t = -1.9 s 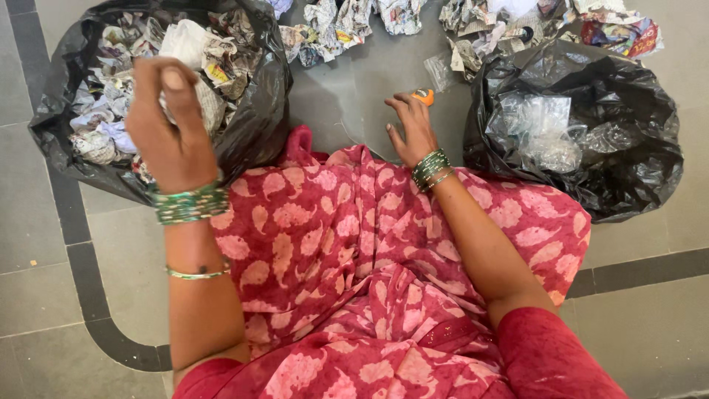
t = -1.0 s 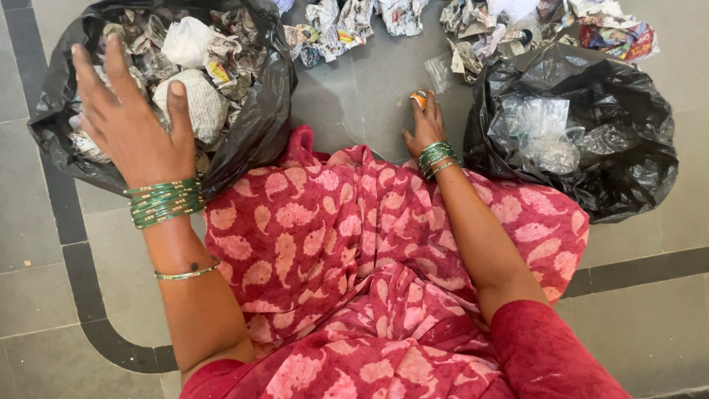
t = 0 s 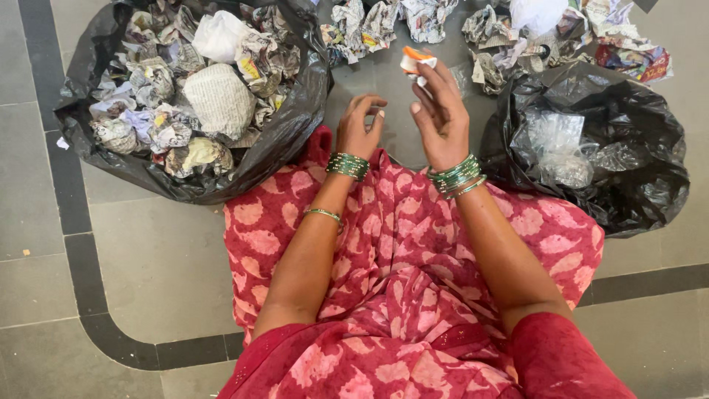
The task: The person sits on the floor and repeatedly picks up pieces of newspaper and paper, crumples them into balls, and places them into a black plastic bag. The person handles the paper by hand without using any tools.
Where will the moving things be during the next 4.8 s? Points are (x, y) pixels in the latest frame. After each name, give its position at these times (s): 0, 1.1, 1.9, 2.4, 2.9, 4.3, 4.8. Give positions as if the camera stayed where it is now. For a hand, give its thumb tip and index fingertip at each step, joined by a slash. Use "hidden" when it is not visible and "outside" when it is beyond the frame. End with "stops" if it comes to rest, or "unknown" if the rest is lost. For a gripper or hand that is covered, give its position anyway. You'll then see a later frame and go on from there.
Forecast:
small clear plastic pouch: (460, 76) (460, 78) (408, 121) (385, 129) (392, 136) (390, 137) (402, 132)
left hand: (380, 114)/(382, 105) (384, 119)/(387, 110) (386, 110)/(377, 91) (392, 119)/(379, 86) (372, 107)/(392, 106) (390, 138)/(392, 135) (393, 126)/(401, 126)
right hand: (415, 106)/(424, 67) (439, 115)/(453, 84) (423, 136)/(415, 123) (404, 140)/(400, 127) (399, 146)/(400, 132) (399, 144)/(402, 134) (405, 140)/(409, 129)

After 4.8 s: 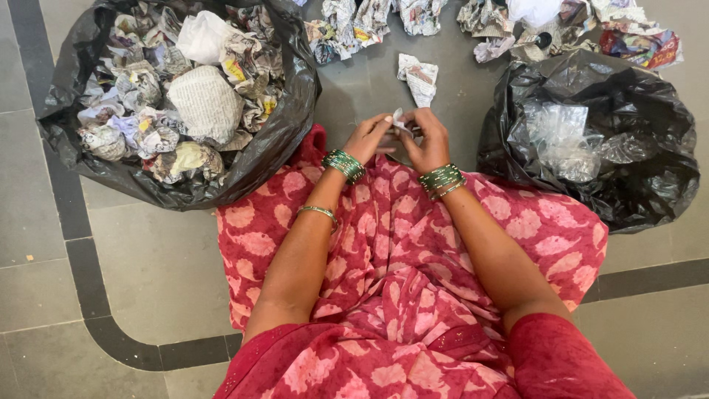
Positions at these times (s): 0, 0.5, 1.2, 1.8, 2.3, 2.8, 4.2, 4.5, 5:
small clear plastic pouch: (399, 123) (387, 138) (400, 130) (395, 127) (468, 115) (551, 144) (552, 133) stops
small white newspaper strip: (418, 79) (418, 79) (418, 79) (418, 79) (418, 79) (418, 79) (413, 73) (397, 69) (372, 104)
left hand: (389, 117)/(398, 117) (385, 126)/(379, 106) (394, 135)/(395, 118) (392, 122)/(389, 124) (433, 132)/(440, 122) (520, 179)/(542, 163) (392, 127)/(394, 111) (385, 104)/(384, 92) (367, 91)/(379, 89)
right hand: (400, 132)/(404, 120) (377, 151)/(381, 111) (398, 139)/(399, 125) (400, 140)/(396, 111) (475, 120)/(482, 106) (548, 155)/(546, 127) (409, 121)/(411, 89) (411, 122)/(408, 93) (388, 143)/(383, 139)

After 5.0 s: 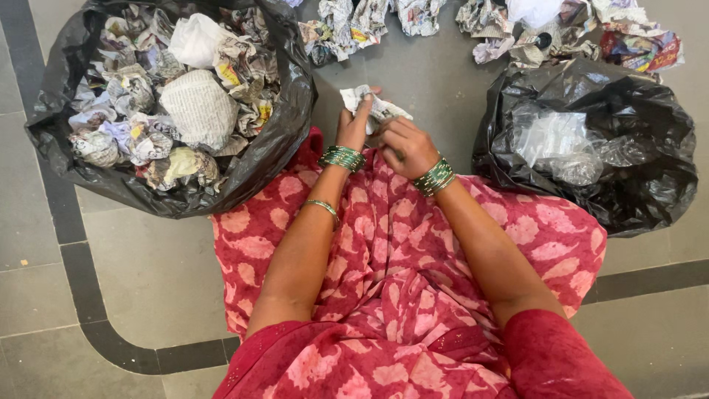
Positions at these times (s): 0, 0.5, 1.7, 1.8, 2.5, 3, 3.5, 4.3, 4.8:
small white newspaper strip: (373, 106) (393, 108) (389, 94) (389, 94) (410, 86) (389, 109) (391, 121) (390, 115) (396, 122)
left hand: (369, 93)/(381, 91) (389, 107)/(393, 103) (340, 86)/(356, 83) (336, 87)/(345, 81) (340, 93)/(338, 77) (388, 108)/(387, 87) (373, 117)/(392, 110) (387, 125)/(392, 98) (381, 117)/(395, 106)
right hand: (389, 145)/(385, 141) (400, 120)/(410, 89) (422, 114)/(425, 93) (425, 113)/(428, 94) (474, 76)/(476, 80) (397, 123)/(390, 105) (393, 125)/(401, 112) (388, 126)/(399, 106) (405, 119)/(412, 115)

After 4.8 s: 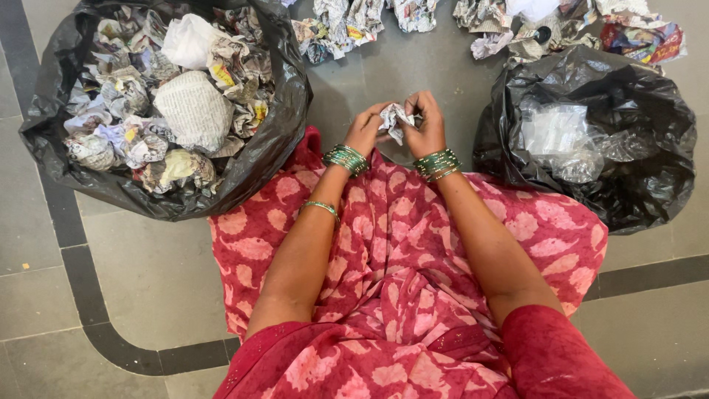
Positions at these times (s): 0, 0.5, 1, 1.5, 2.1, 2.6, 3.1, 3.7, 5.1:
small white newspaper strip: (394, 120) (393, 110) (389, 110) (386, 105) (389, 107) (375, 95) (264, 103) hidden hidden
black plastic bag of crumpled paper: (166, 107) (166, 107) (166, 107) (166, 107) (166, 107) (166, 107) (166, 107) (146, 101) (152, 117)
left hand: (379, 115)/(393, 104) (389, 116)/(395, 108) (384, 108)/(385, 103) (392, 111)/(389, 97) (393, 106)/(389, 100) (363, 124)/(357, 92) (192, 150)/(137, 129) (121, 183)/(24, 146) (360, 93)/(342, 71)
right hand: (403, 117)/(410, 113) (393, 125)/(393, 106) (397, 116)/(398, 104) (401, 110)/(402, 104) (392, 121)/(397, 95) (388, 104)/(390, 92) (269, 92)/(256, 66) (290, 104)/(269, 28) (374, 113)/(370, 82)

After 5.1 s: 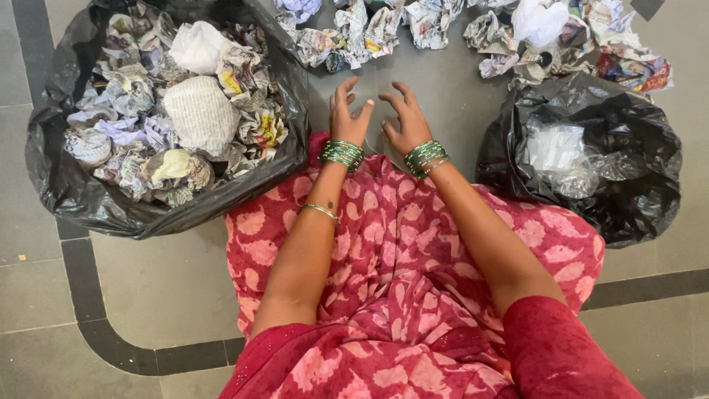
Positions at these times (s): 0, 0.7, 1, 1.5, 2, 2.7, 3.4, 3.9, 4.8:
newspaper sheet with teal print: (350, 39) (354, 43) (368, 60) (406, 111) (411, 119) (425, 98) (424, 113) (437, 95) (429, 120)
crumpled newspaper piece: (383, 31) (393, 35) (408, 70) (417, 79) stops
left hand: (370, 105)/(354, 83) (369, 99)/(346, 79) (373, 104)/(350, 84) (396, 115)/(370, 93) (391, 123)/(391, 124) (398, 124)/(391, 102) (374, 99)/(369, 81) (365, 106)/(372, 77) (388, 112)/(372, 105)
right hand: (384, 125)/(381, 95) (365, 83)/(354, 56) (386, 116)/(380, 104) (405, 174)/(398, 162) (408, 151)/(410, 154) (422, 133)/(428, 112) (465, 116)/(466, 96) (477, 103)/(481, 98) (455, 108)/(452, 105)

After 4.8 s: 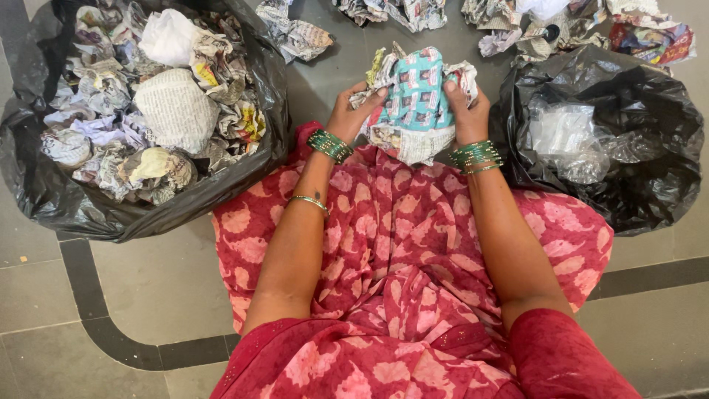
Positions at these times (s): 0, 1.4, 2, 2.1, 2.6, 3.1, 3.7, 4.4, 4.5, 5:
newspaper sheet with teal print: (414, 102) (421, 106) (406, 101) (389, 103) (399, 93) (420, 78) (409, 95) (420, 90) (420, 89) (462, 71)
left hand: (380, 93)/(364, 87) (365, 89)/(369, 85) (351, 99)/(353, 90) (337, 94)/(343, 87) (336, 92)/(336, 85) (388, 108)/(372, 76) (346, 74)/(339, 74) (391, 127)/(357, 46) (388, 126)/(352, 47) (353, 84)/(350, 64)
right hand: (451, 87)/(449, 83) (489, 75)/(482, 72) (466, 83)/(470, 61) (417, 112)/(421, 89) (455, 88)/(447, 84) (478, 73)/(490, 56) (463, 94)/(463, 73) (477, 96)/(474, 80) (480, 92)/(479, 84) (539, 72)/(532, 60)

